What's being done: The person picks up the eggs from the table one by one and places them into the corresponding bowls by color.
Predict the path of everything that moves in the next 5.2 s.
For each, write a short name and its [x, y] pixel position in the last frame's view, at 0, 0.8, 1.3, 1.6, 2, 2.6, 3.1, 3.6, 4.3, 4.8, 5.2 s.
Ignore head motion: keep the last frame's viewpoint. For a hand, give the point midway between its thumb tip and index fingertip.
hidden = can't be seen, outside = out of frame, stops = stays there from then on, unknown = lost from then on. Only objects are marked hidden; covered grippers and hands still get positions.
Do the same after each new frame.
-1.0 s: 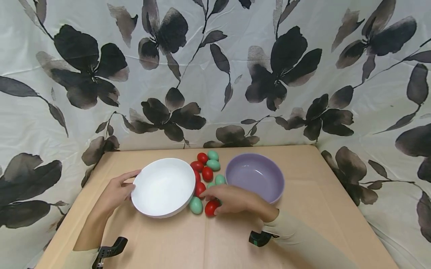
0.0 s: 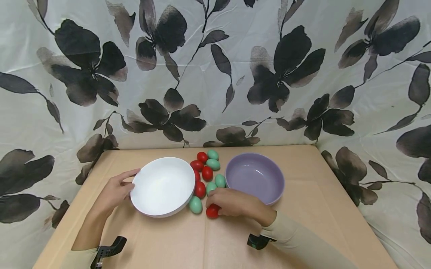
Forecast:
red plastic egg: [213, 211] [212, 212] [212, 205] [211, 201] [213, 194] [210, 184] [204, 177] [197, 175] [186, 172] [181, 174] [180, 179]
right hand: [211, 215] [209, 216] [207, 209] [208, 205] [208, 197] [205, 187] [200, 180] [193, 178] [184, 174] [178, 176] [176, 181]

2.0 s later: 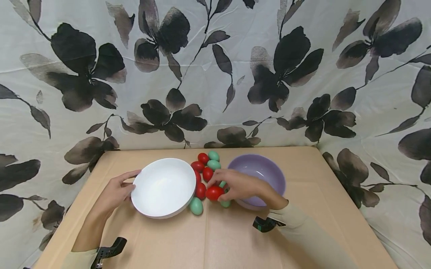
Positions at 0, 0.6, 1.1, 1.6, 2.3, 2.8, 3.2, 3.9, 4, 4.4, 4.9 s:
red plastic egg: [215, 194] [212, 184] [207, 177] [199, 175] [189, 172] [184, 175] [183, 179] [179, 186] [179, 188] [178, 191] [181, 192]
right hand: [211, 197] [208, 187] [203, 179] [196, 178] [187, 174] [180, 177] [179, 182] [175, 189] [175, 191] [174, 194] [177, 194]

